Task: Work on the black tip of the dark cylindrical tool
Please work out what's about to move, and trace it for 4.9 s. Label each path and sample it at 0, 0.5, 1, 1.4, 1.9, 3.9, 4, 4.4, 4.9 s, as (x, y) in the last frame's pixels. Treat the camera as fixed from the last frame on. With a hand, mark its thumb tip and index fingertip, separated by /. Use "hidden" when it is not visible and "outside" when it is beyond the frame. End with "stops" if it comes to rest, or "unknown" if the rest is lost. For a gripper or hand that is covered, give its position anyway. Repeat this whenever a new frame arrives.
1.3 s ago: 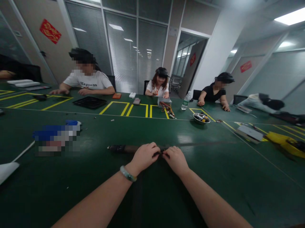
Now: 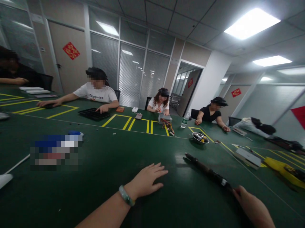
dark cylindrical corded electric screwdriver: (209, 172) (221, 177) (239, 184) (239, 184) (239, 184) hidden hidden (144, 171) (129, 174)
left hand: (162, 187)/(169, 171) (164, 192)/(169, 175) (164, 191)/(170, 176) (164, 190)/(171, 174) (159, 188)/(166, 174) (154, 183)/(156, 168) (154, 181)/(156, 165) (152, 188)/(159, 167) (151, 179)/(153, 167)

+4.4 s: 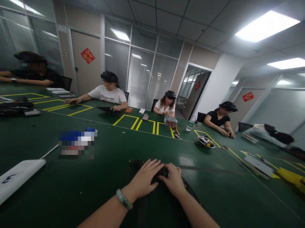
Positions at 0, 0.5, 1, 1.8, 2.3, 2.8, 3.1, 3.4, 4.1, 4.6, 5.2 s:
dark cylindrical corded electric screwdriver: (150, 168) (137, 170) (137, 169) (139, 171) stops
left hand: (158, 183)/(164, 165) (157, 175)/(159, 165) (157, 178)/(160, 169) (161, 183)/(164, 173) (163, 179)/(164, 177) stops
right hand: (162, 176)/(163, 168) (174, 181)/(175, 174) (177, 168)/(176, 170) (185, 185)/(187, 188) (172, 177)/(169, 174) (172, 180)/(170, 178) (171, 179)/(170, 178) (171, 179)/(170, 179) (170, 179)/(170, 179) (175, 174)/(176, 176) (172, 179)/(172, 180)

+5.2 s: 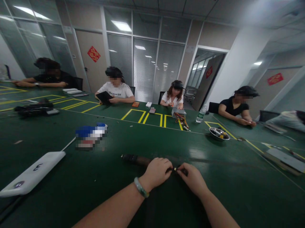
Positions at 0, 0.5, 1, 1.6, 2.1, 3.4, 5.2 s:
dark cylindrical corded electric screwdriver: (147, 162) (147, 162) (148, 163) (149, 164) (148, 163) (213, 165) (273, 190)
right hand: (179, 172)/(179, 172) (178, 172)/(178, 172) (178, 171)/(179, 172) (178, 172)/(178, 173) (177, 170)/(176, 172) (243, 185)/(244, 190) (150, 193)/(156, 161)

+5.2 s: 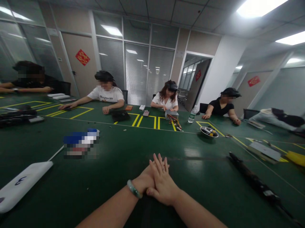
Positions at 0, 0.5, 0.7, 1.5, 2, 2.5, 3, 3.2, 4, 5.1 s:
dark cylindrical corded electric screwdriver: (252, 177) (252, 177) (253, 177) (226, 172) (154, 160) (149, 162) stops
right hand: (146, 193)/(150, 162) (232, 169)/(247, 166) (253, 180)/(269, 181) (240, 185)/(238, 177) (165, 165)/(162, 157) (173, 171)/(175, 159) (181, 162)/(183, 162) (179, 162)/(182, 163) (174, 168)/(173, 168) (172, 170)/(171, 170)

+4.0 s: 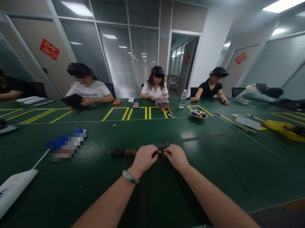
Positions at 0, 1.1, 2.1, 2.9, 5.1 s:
dark cylindrical corded electric screwdriver: (134, 153) (134, 152) (132, 152) (132, 153) (230, 141)
right hand: (165, 152)/(164, 153) (163, 154)/(163, 154) (161, 153)/(159, 151) (161, 153)/(159, 152) (168, 144)/(169, 133)

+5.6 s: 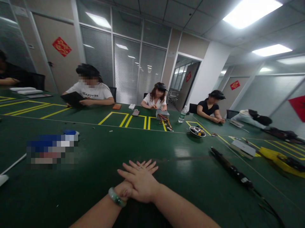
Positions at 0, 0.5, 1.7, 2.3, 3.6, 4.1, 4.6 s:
dark cylindrical corded electric screwdriver: (231, 167) (231, 167) hidden (132, 164) (123, 167) (128, 167) (129, 167)

